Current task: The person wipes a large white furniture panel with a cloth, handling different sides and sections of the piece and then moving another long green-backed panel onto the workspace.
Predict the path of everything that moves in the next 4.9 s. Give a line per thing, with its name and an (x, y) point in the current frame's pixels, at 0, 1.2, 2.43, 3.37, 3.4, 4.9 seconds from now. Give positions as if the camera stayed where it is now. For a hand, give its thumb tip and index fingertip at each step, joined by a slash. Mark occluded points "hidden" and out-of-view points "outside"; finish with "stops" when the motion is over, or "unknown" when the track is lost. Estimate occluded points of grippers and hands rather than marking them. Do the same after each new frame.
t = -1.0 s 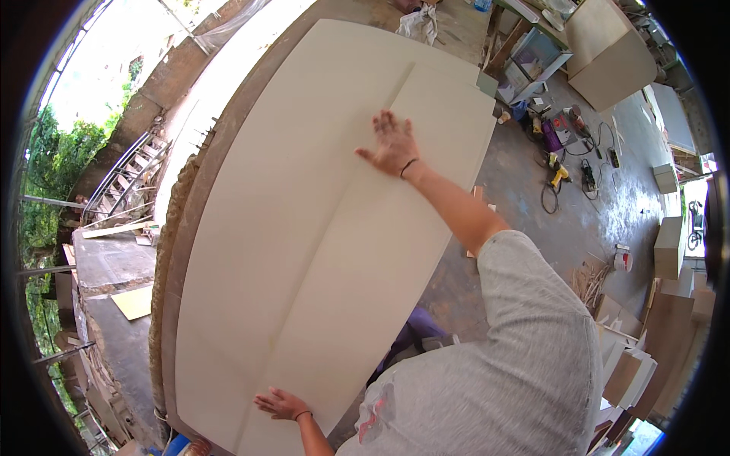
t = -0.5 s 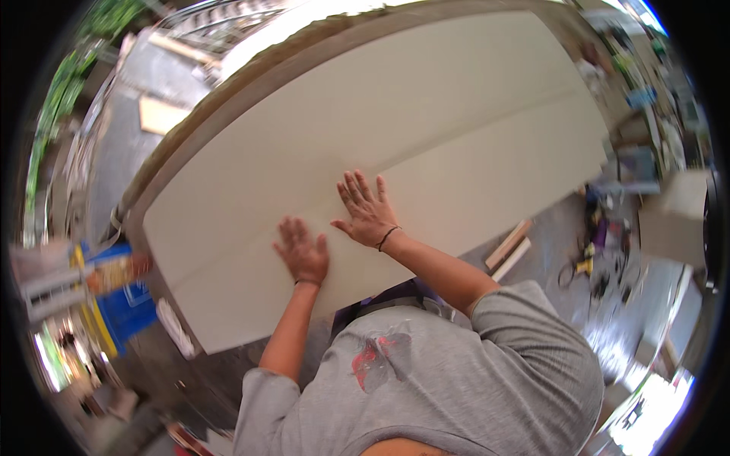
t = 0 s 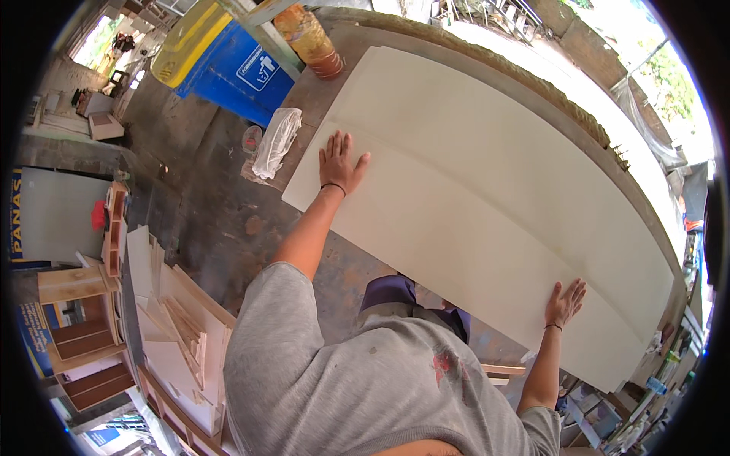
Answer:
off-white cloth wiping pad: (276, 142) (527, 350) (626, 417) (622, 375) (620, 371) (629, 368)
left hand: (368, 156)/(347, 133) (480, 353)/(508, 324) (541, 300)/(546, 275) (561, 346)/(546, 342) stops
right hand: (558, 281)/(580, 277) (510, 345)/(513, 327) (596, 411)/(606, 400) (609, 363)/(601, 361) (608, 359)/(600, 356) (619, 355)/(613, 350)

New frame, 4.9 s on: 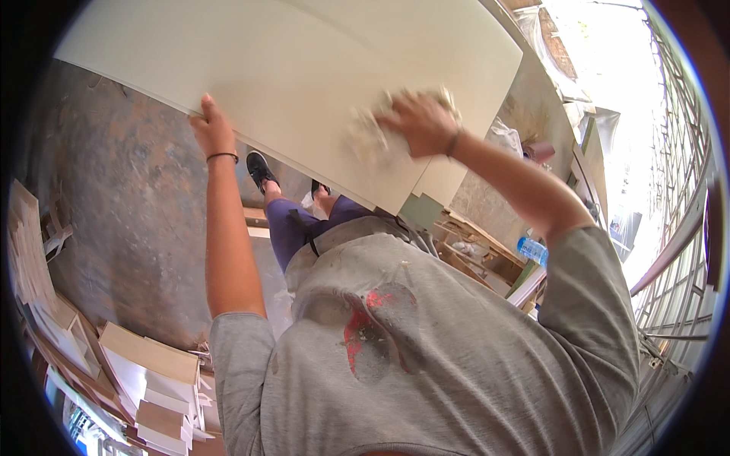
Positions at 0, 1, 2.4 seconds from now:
off-white cloth wiping pad: (399, 123) (389, 133) (283, 88)
left hand: (205, 92)/(207, 108) (200, 90)/(202, 106) (161, 94)/(180, 95)
right hand: (407, 139)/(377, 119) (394, 147)/(371, 121) (299, 106)/(265, 96)

